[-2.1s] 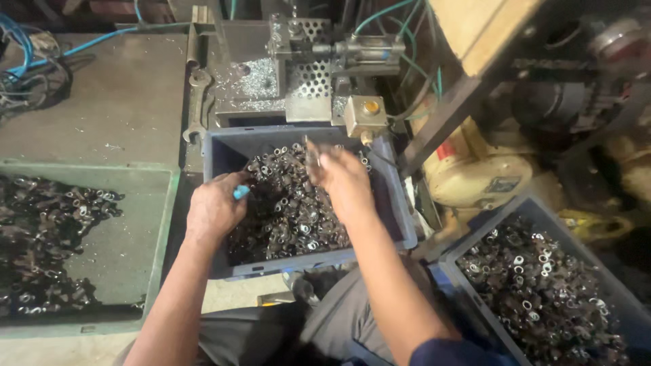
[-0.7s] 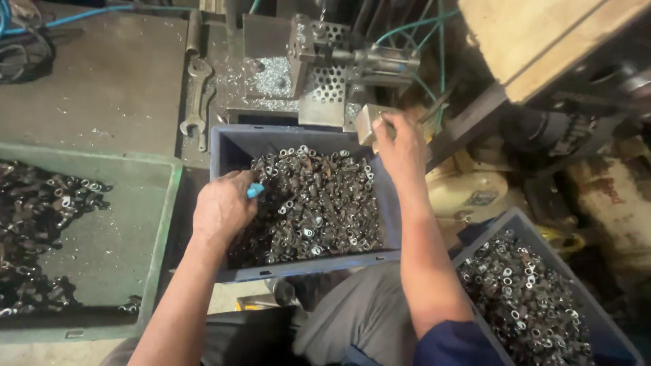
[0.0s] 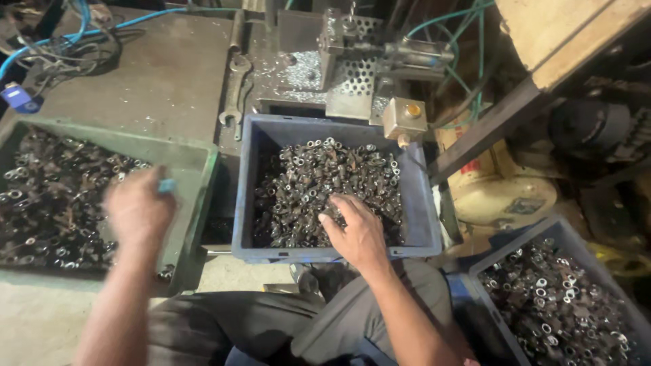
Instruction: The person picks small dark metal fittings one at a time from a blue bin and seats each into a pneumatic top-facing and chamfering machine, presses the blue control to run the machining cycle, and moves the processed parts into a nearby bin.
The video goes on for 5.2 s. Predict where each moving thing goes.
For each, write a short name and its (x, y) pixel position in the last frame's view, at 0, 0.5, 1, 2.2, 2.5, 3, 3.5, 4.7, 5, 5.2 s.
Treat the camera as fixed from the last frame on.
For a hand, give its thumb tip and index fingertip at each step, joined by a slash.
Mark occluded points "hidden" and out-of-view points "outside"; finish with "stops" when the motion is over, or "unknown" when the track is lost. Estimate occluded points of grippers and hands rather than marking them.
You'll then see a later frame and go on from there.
blue-handled screwdriver: (163, 183) (74, 211) (67, 217) (305, 211) (308, 213) (306, 137) (327, 54) (276, 151) stops
small dark metal fitting: hidden hidden hidden (338, 215) (339, 214) (345, 203) (345, 199) (340, 86) (344, 69) (346, 103)
left hand: (164, 189)/(163, 175) (106, 233)/(89, 236) (106, 249)/(85, 247) (317, 229)/(325, 213) (317, 229)/(324, 212) (304, 150)/(306, 137) (311, 54)/(315, 54) (276, 158)/(271, 146) stops
right hand: (323, 215)/(333, 196) (324, 217)/(328, 201) (331, 215)/(331, 206) (325, 223)/(325, 215) (327, 223)/(326, 214) (339, 205)/(340, 201) (338, 207)/(337, 204) (347, 79)/(347, 77) (354, 61)/(352, 60) (356, 100)/(354, 99)

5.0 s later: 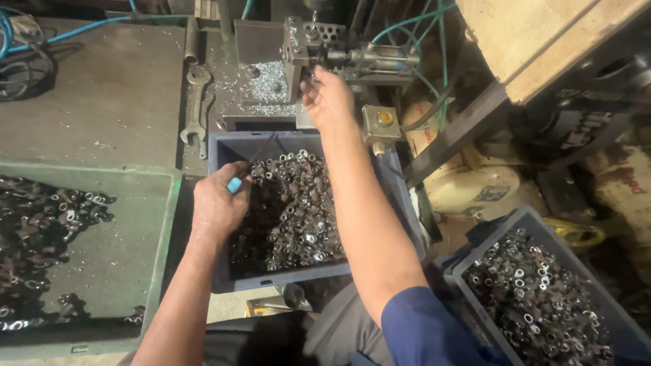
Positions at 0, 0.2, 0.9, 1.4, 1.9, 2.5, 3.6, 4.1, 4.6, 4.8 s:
blue-handled screwdriver: (248, 168) (247, 170) (249, 169) (244, 173) (247, 173) (248, 168) hidden outside outside outside
small dark metal fitting: (310, 77) (316, 114) (317, 64) (314, 54) (314, 54) (314, 54) (314, 54) (314, 54) hidden hidden
left hand: (248, 178)/(242, 165) (249, 178)/(244, 163) (250, 178)/(245, 164) (249, 179)/(245, 162) (250, 180)/(246, 164) (249, 179)/(244, 164) (28, 291)/(14, 299) (39, 281)/(11, 293) (7, 297)/outside (0, 301)/outside
right hand: (320, 67)/(317, 67) (326, 109)/(323, 107) (326, 59)/(327, 60) (365, 112)/(381, 94) (377, 242)/(397, 200) (384, 295)/(416, 251) (329, 283)/(321, 236) (323, 221)/(315, 192) (304, 234)/(305, 210) (303, 234)/(303, 211)

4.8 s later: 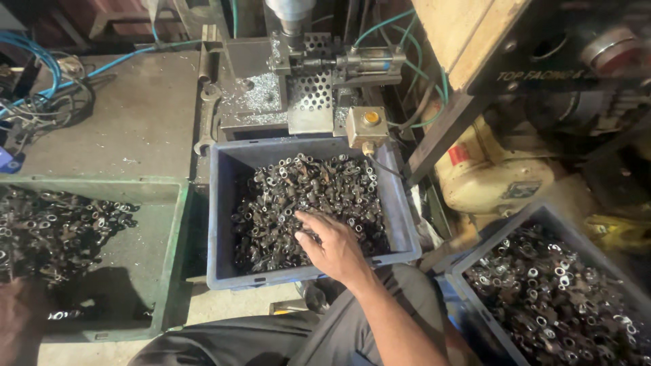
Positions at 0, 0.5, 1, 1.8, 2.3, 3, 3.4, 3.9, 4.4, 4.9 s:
blue-handled screwdriver: (12, 274) (200, 237) (267, 159) (232, 92) (246, 180) (249, 180) (248, 180) (247, 177) (104, 223) (43, 258)
small dark metal fitting: hidden hidden (312, 217) (313, 210) (314, 201) (307, 75) (296, 62) (296, 62) (296, 62) hidden
left hand: (52, 297)/(45, 297) (220, 231)/(211, 225) (274, 177)/(259, 153) (251, 106)/(250, 93) (245, 184)/(241, 174) (250, 183)/(248, 174) (249, 183)/(248, 172) (248, 182)/(245, 168) (118, 232)/(109, 209) (73, 274)/(69, 279)
right hand: (299, 235)/(298, 213) (298, 236)/(300, 209) (301, 228)/(301, 215) (306, 218)/(306, 211) (324, 200)/(318, 192) (321, 67)/(322, 68) (320, 87)/(324, 74) (339, 179)/(352, 158) (302, 232)/(311, 212) (303, 234)/(309, 214)

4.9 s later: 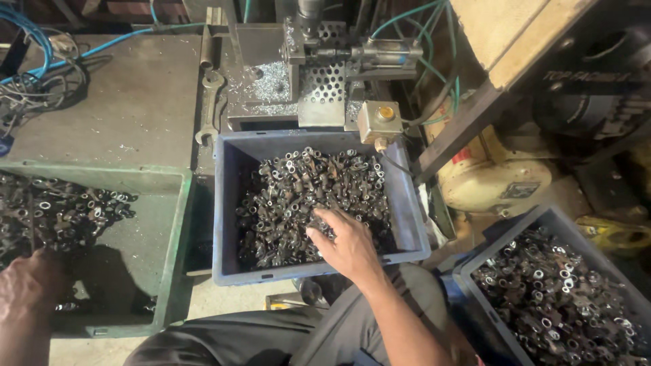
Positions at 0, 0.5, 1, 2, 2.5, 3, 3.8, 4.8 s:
blue-handled screwdriver: (34, 247) (35, 239) (28, 236) (300, 215) (274, 186) (282, 52) (234, 171) (261, 172)
small dark metal fitting: hidden hidden hidden (317, 219) (322, 218) (318, 214) (313, 212) (326, 64)
left hand: (66, 264)/(61, 269) (75, 245)/(69, 252) (79, 249)/(59, 250) (319, 219)/(310, 213) (286, 183)/(285, 173) (272, 58)/(268, 55) (238, 173)/(232, 165) (255, 185)/(256, 173)
right hand: (310, 230)/(316, 210) (312, 230)/(318, 209) (310, 229)/(317, 209) (315, 229)/(313, 211) (318, 219)/(318, 204) (312, 224)/(314, 208) (324, 218)/(325, 212) (333, 51)/(334, 49)

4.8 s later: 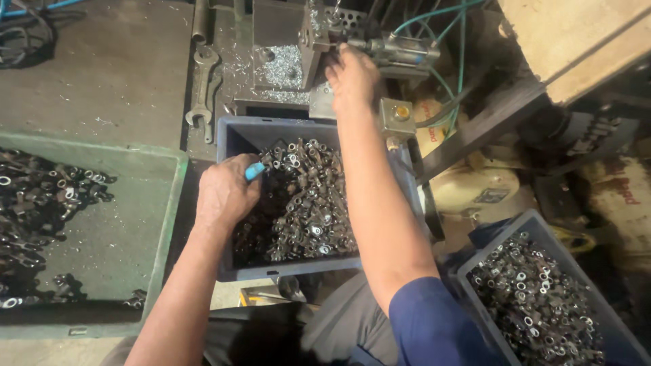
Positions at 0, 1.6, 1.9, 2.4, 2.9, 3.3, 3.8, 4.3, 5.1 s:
blue-handled screwdriver: (261, 161) hidden hidden outside (76, 230) (269, 184) (268, 190) (271, 181) (311, 45)
small dark metal fitting: hidden hidden hidden hidden (134, 227) (307, 209) (304, 215) (310, 200) (312, 204)
right hand: (345, 42)/(344, 40) (302, 228)/(311, 205) (304, 229)/(311, 205) (302, 228)/(309, 204) (301, 229)/(306, 204) (308, 224)/(309, 202) (307, 226)/(306, 207) (314, 206)/(316, 202) (308, 213)/(309, 209)

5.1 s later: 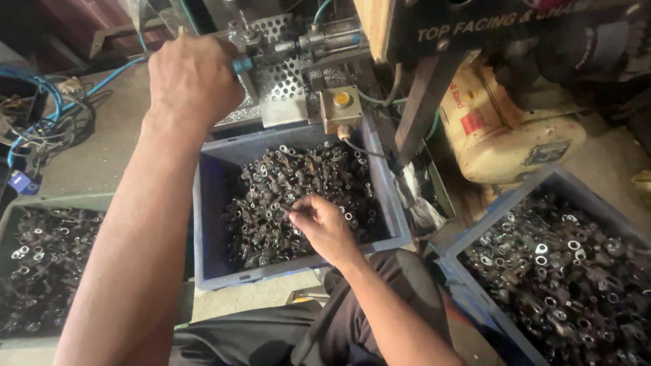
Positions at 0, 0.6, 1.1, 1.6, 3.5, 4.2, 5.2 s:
blue-handled screwdriver: (239, 64) (207, 146) (234, 173) (236, 175) (253, 156) (89, 237) (6, 303)
small dark metal fitting: (294, 207) (287, 209) (292, 169) (286, 61) hidden hidden hidden
left hand: (224, 73)/(220, 69) (220, 154)/(220, 144) (234, 190)/(236, 175) (237, 192)/(239, 177) (258, 184)/(255, 161) (93, 244)/(80, 229) (62, 296)/(37, 309)
right hand: (292, 217)/(293, 212) (295, 213)/(293, 208) (305, 173)/(300, 162) (289, 49)/(293, 50) unknown

